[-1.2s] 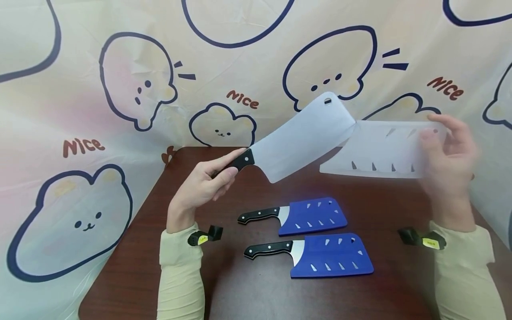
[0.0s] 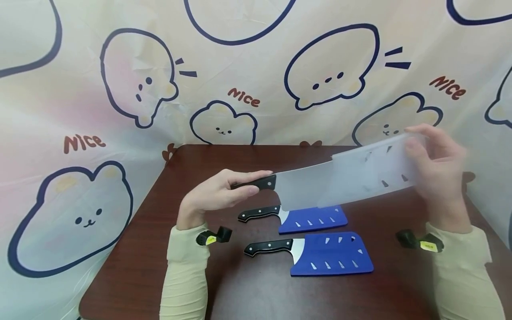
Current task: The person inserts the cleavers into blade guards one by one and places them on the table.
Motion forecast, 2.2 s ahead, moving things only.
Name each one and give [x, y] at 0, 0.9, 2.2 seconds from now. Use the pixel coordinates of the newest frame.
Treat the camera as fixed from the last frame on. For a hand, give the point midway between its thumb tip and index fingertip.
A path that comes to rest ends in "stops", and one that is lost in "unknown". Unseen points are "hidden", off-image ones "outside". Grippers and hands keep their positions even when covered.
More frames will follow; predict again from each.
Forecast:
steel cleaver with black handle: [314, 183] [320, 179] [277, 180]
translucent white blade guard: [373, 170] [337, 177] [285, 179]
left hand: [260, 183] [267, 182] [242, 180]
right hand: [402, 134] [357, 146] [326, 186]

